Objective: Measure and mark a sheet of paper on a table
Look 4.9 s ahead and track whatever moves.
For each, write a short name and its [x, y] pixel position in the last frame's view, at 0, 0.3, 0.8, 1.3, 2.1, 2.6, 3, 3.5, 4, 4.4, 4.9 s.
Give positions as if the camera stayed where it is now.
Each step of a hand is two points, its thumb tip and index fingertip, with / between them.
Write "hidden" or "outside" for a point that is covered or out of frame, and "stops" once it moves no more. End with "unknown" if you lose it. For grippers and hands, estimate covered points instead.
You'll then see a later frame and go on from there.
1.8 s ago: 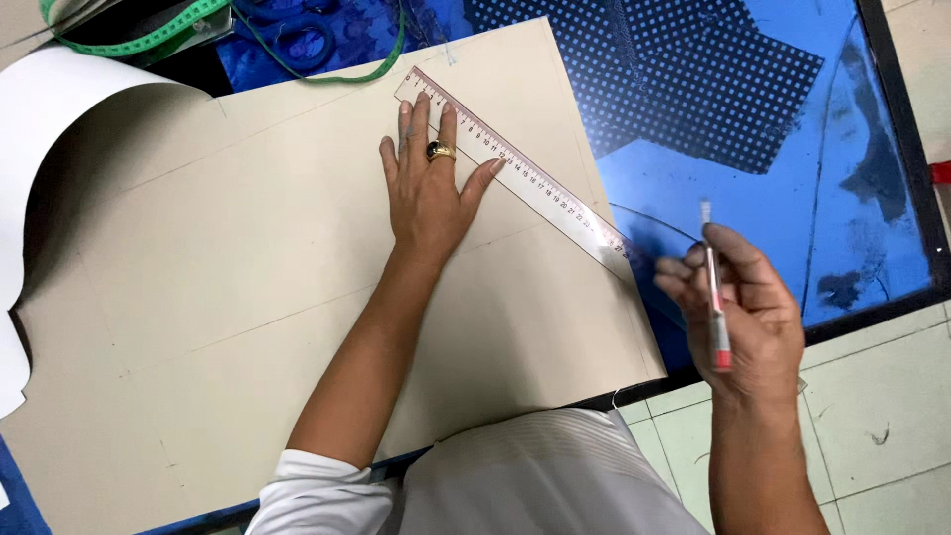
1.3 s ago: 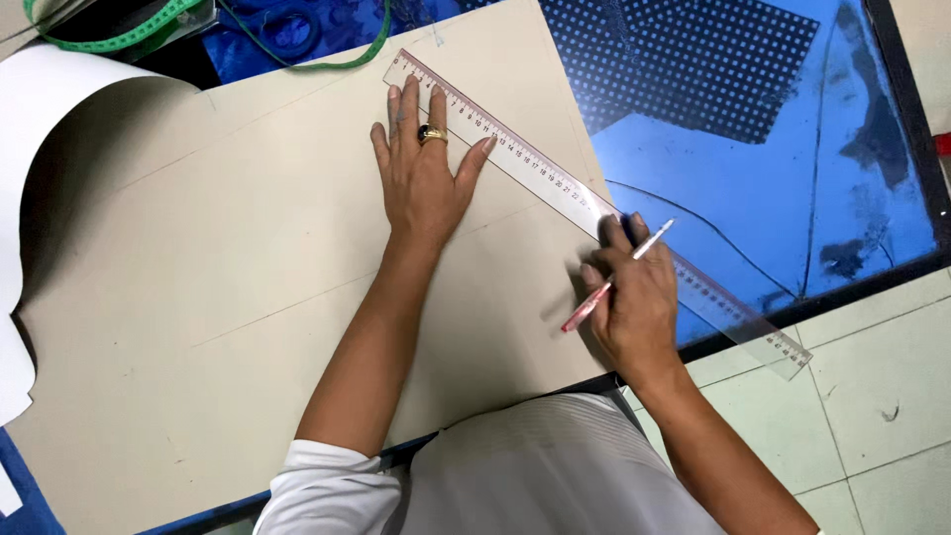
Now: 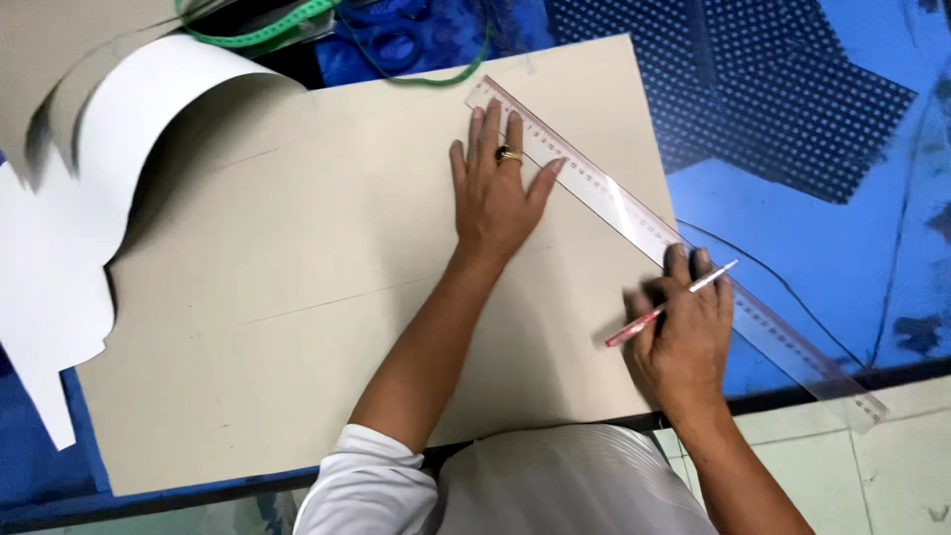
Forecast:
clear plastic ruler: [669, 250] [667, 249] [665, 248] [661, 242] [662, 245] [662, 245] [660, 239] [658, 237] [651, 233] [650, 238] [577, 172]
red and clear pen: [670, 303] [667, 303] [667, 304] [669, 302] [668, 303] [667, 303] [667, 301] [668, 301] [663, 302] [670, 303] [576, 77]
left hand: [558, 164]/[514, 118] [553, 163]/[510, 122] [567, 171]/[512, 122] [582, 182]/[513, 118] [579, 180]/[511, 117] [578, 178]/[510, 112] [602, 197]/[509, 109] [601, 197]/[510, 109] [600, 198]/[509, 109] [597, 198]/[507, 111] [586, 197]/[512, 110]
right hand: [632, 295]/[645, 290] [629, 291]/[648, 283] [630, 290]/[648, 285] [633, 289]/[650, 280] [633, 292]/[646, 285] [635, 297]/[645, 292] [637, 296]/[645, 289] [640, 296]/[645, 287] [638, 296]/[644, 282] [643, 300]/[649, 274] [540, 83]/[541, 66]

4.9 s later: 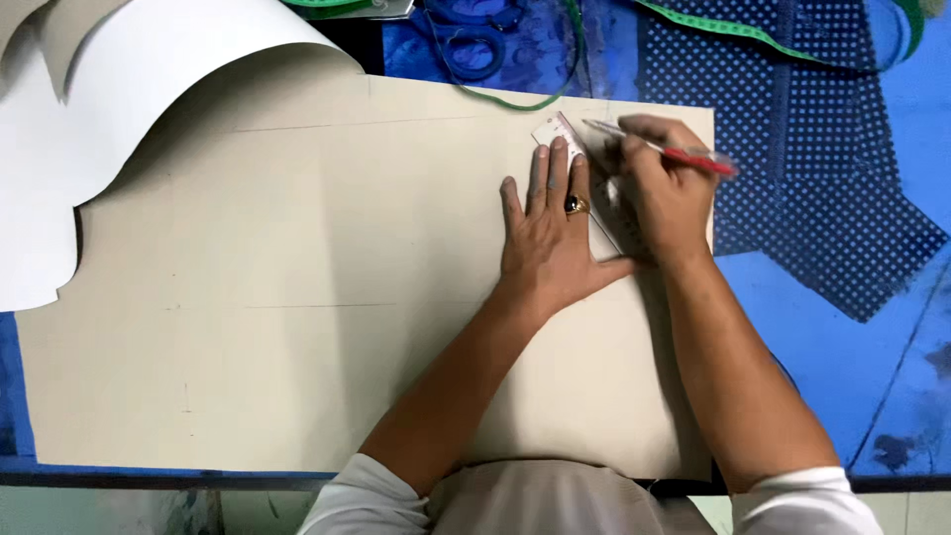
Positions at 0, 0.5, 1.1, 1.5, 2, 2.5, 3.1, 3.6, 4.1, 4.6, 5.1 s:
clear plastic ruler: [632, 238] [634, 243] [685, 307] [696, 320] [695, 321] [686, 315] [649, 263] [701, 330] [638, 345] [543, 399] [584, 433]
red and clear pen: [661, 149] [636, 123] [672, 138] [750, 248] [781, 321] [737, 290] [632, 130] [810, 419] [738, 506] outside outside
left hand: [634, 264]/[580, 158] [637, 264]/[579, 162] [642, 262]/[578, 156] [651, 263]/[579, 155] [652, 264]/[580, 153] [647, 261]/[580, 155] [638, 261]/[576, 153] [641, 260]/[579, 161] [509, 269]/[460, 312] [539, 314]/[535, 241] [545, 331]/[541, 249]
right hand: [623, 144]/[626, 125] [589, 114]/[591, 111] [640, 154]/[635, 165] [717, 254]/[700, 251] [744, 308]/[736, 311] [699, 266]/[694, 270] [605, 126]/[603, 116] [734, 413]/[790, 399] [658, 488]/[716, 485] [513, 533]/outside outside

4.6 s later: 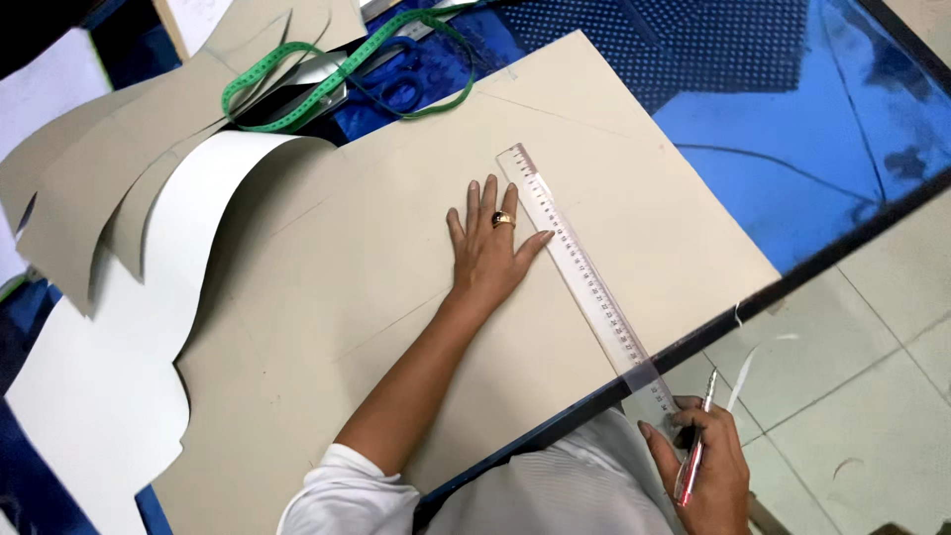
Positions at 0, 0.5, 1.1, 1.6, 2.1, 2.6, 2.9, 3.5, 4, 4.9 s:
clear plastic ruler: [591, 297] [642, 304] [650, 231] [617, 210] [591, 216] [546, 249] [498, 291] [620, 307] [622, 317] [627, 368]
red and clear pen: [697, 438] [687, 488] [700, 362] [675, 302] [662, 404] [637, 419] [725, 381] [715, 204] [685, 216] [688, 218]
left hand: [546, 234]/[511, 188] [558, 244]/[519, 192] [314, 321]/[283, 285] [315, 331]/[272, 297] [448, 254]/[449, 265] [552, 177]/[542, 144] [504, 263]/[508, 231] [611, 311]/[604, 299] [610, 312]/[599, 292] [629, 437]/[603, 408]
right hand: [644, 431]/[676, 420] [636, 461]/[675, 462] [649, 341]/[681, 342] [631, 300]/[658, 294] [606, 380]/[642, 382] [611, 390]/[617, 385] [695, 352]/[696, 349] [672, 230]/[690, 200] [651, 234]/[662, 208] [663, 229]/[657, 199]

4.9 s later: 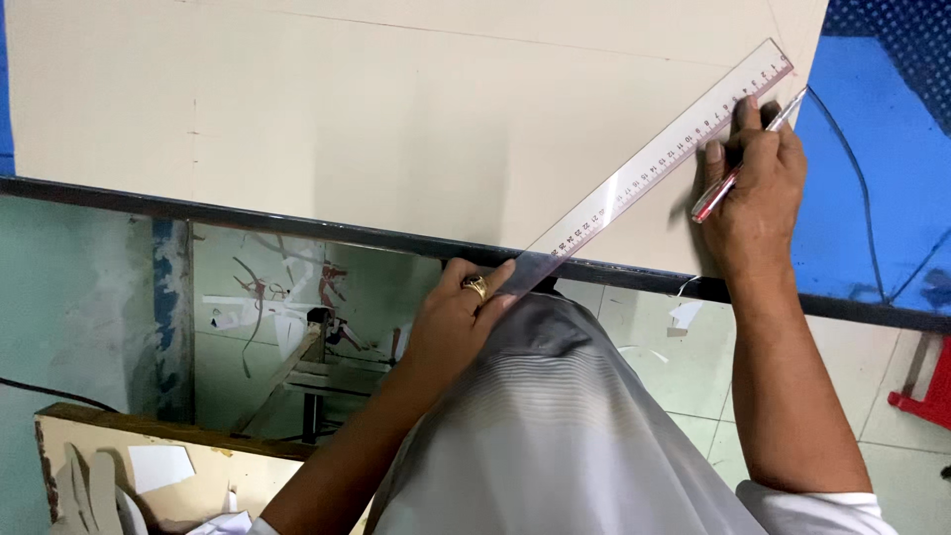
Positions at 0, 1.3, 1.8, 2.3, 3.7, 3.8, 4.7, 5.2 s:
clear plastic ruler: [557, 245] [587, 265] [592, 254] [594, 249] [594, 248] [594, 248] [592, 250] [586, 255]
red and clear pen: [749, 155] [751, 166] [752, 167] [754, 167] [759, 165] [759, 165] [688, 294] [742, 236]
left hand: [506, 299]/[506, 263] [539, 288]/[531, 276] [636, 208]/[665, 179] [634, 212]/[664, 180] [637, 216]/[661, 176] stops
right hand: [714, 149]/[746, 108] [716, 145]/[733, 146] [724, 145]/[738, 154] [724, 143]/[739, 145] [729, 152]/[740, 147] [730, 153]/[741, 149] [635, 276]/[632, 277] [679, 218]/[681, 224]

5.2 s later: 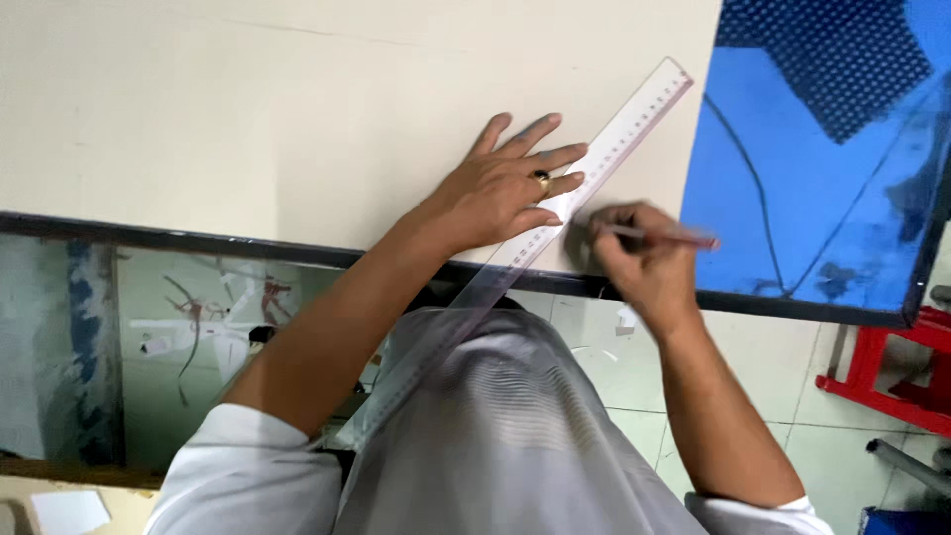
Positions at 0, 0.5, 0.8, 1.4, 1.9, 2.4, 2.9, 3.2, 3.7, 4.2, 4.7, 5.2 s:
clear plastic ruler: [513, 260] [510, 257] [511, 255] [522, 251] [507, 262] [554, 202] [592, 42] [533, 61] [524, 43] [574, 75] [573, 79] [588, 58]
red and clear pen: [654, 235] [780, 90] [782, 88] [647, 244] [643, 256] [632, 195] [669, 276] [524, 284] [521, 263] [535, 294] [537, 310] [546, 320]
left hand: [559, 223]/[577, 183] [553, 220]/[572, 181] [554, 218]/[571, 178] [557, 219]/[577, 181] [559, 222]/[578, 183] [554, 222]/[546, 184] outside outside outside outside [579, 14]/outside [585, 11]/outside
right hand: [596, 220]/[598, 225] [723, 90]/[721, 97] [729, 81]/[726, 90] [613, 219]/[608, 210] [616, 223]/[616, 204] [612, 165]/[622, 157] [582, 254]/[668, 220] [500, 242]/[543, 232] [499, 236]/[530, 241] [516, 254]/[547, 264] [517, 271]/[552, 281] [531, 278]/[560, 296]

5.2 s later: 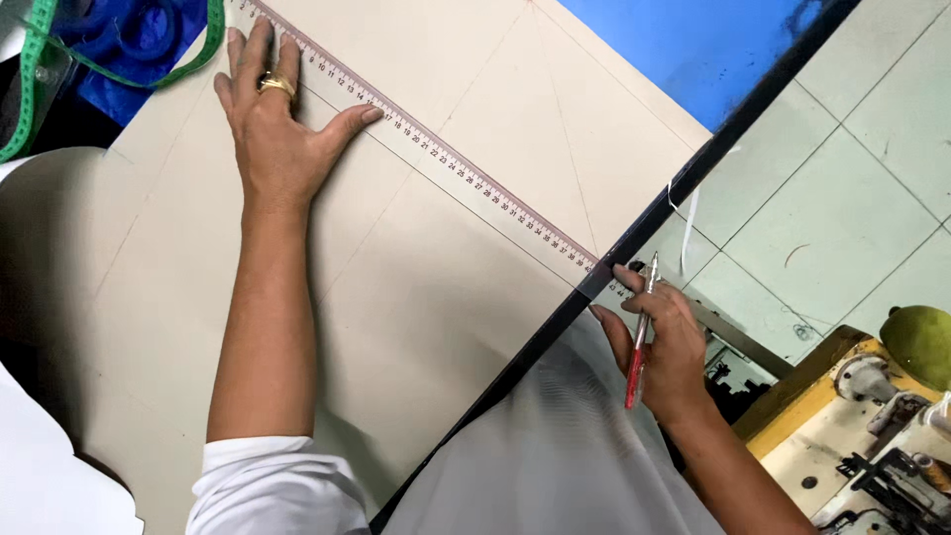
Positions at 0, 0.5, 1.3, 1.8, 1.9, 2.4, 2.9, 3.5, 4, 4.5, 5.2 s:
clear plastic ruler: [423, 146] [432, 164] [422, 169] [430, 173] [432, 173] [468, 198] [462, 196] [499, 243] [486, 234] [514, 59] [530, 32]
red and clear pen: [642, 333] [646, 337] outside outside outside [518, 172] [765, 317] [667, 382] [642, 356] [742, 78] [523, 114]
left hand: [380, 114]/[291, 40] [372, 119]/[282, 40] [434, 176]/[324, 89] [434, 174]/[328, 90] [441, 173]/[330, 91] [451, 173]/[331, 88] [445, 175]/[324, 84] [357, 197]/[275, 157] [348, 190]/[279, 157] [322, 78]/[291, 40] [334, 79]/[289, 35]
right hand: [592, 311]/[628, 306] [596, 321]/[631, 296] outside outside outside [492, 174]/[474, 170] [716, 308]/[704, 282] [609, 390]/[641, 368] [595, 361]/[619, 344] [695, 120]/[714, 80] [480, 121]/[510, 107]

